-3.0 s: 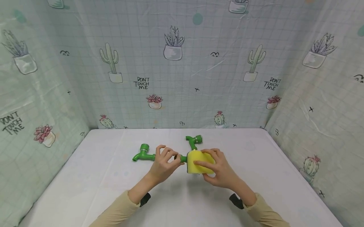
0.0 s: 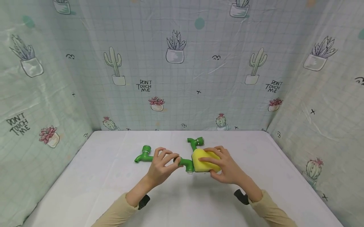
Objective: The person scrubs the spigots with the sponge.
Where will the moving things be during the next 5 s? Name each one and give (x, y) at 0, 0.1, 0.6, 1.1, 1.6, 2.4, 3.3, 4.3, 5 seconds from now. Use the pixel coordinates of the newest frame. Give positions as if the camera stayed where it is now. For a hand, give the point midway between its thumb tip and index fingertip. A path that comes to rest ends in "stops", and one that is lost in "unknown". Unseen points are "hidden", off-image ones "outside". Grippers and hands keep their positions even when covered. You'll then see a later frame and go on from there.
green spigot with chrome nozzle: (184, 163) (185, 163) (185, 166) (185, 163) (182, 162) (185, 159) (186, 162) (185, 163) (178, 157)
left hand: (181, 164) (182, 165) (183, 167) (182, 165) (182, 163) (182, 162) (183, 162) (182, 163) (174, 155)
right hand: (204, 166) (202, 167) (199, 166) (203, 167) (196, 170) (198, 168) (204, 166) (206, 168) (211, 167)

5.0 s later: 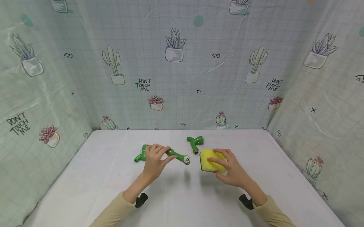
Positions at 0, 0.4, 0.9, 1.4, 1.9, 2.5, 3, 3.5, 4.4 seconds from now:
yellow sponge: (213, 161) (213, 161) (212, 163) (211, 163) (209, 163) (211, 162) (211, 161) (217, 160) (224, 161)
green spigot with chrome nozzle: (177, 156) (176, 156) (173, 152) (171, 152) (169, 154) (176, 155) (177, 154) (172, 155) (172, 155)
left hand: (173, 154) (170, 152) (165, 150) (167, 148) (164, 155) (172, 156) (174, 155) (180, 148) (198, 143)
right hand: (211, 166) (211, 167) (209, 168) (208, 168) (206, 168) (208, 167) (208, 165) (214, 164) (221, 164)

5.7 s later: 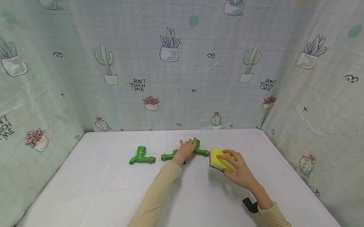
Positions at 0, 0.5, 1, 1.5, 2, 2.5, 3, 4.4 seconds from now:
yellow sponge: (222, 161) (222, 160) (222, 159) (221, 157) (220, 159) (215, 158) (207, 160) (204, 163)
left hand: (195, 147) (194, 148) (197, 148) (198, 148) (199, 152) (198, 151) (198, 153) (195, 155)
right hand: (220, 165) (219, 165) (219, 163) (218, 161) (217, 164) (211, 164) (204, 167) (202, 170)

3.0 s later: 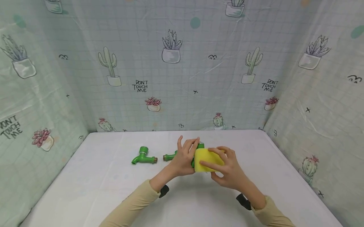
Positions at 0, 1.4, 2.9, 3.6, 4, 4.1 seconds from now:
green spigot with large knob: (197, 152) (193, 153) (194, 161) (191, 158) stops
left hand: (200, 154) (196, 155) (197, 156) (192, 154) stops
right hand: (206, 167) (203, 170) (206, 160) (210, 164) (201, 163) (202, 162)

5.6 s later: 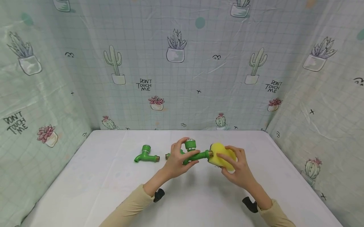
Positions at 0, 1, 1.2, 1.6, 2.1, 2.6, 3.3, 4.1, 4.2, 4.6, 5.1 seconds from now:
yellow sponge: (222, 156) (211, 161) (210, 162) (209, 162) (216, 159) (216, 155) (218, 156) (211, 157) (211, 161) (213, 163) (205, 158)
green spigot with large knob: (193, 154) (196, 158) (195, 159) (192, 164) (196, 160) (199, 165) (201, 166) (195, 163) (194, 161) (194, 159) (189, 160)
right hand: (219, 162) (207, 168) (206, 168) (205, 169) (212, 163) (212, 159) (215, 161) (208, 165) (207, 169) (210, 170) (201, 165)

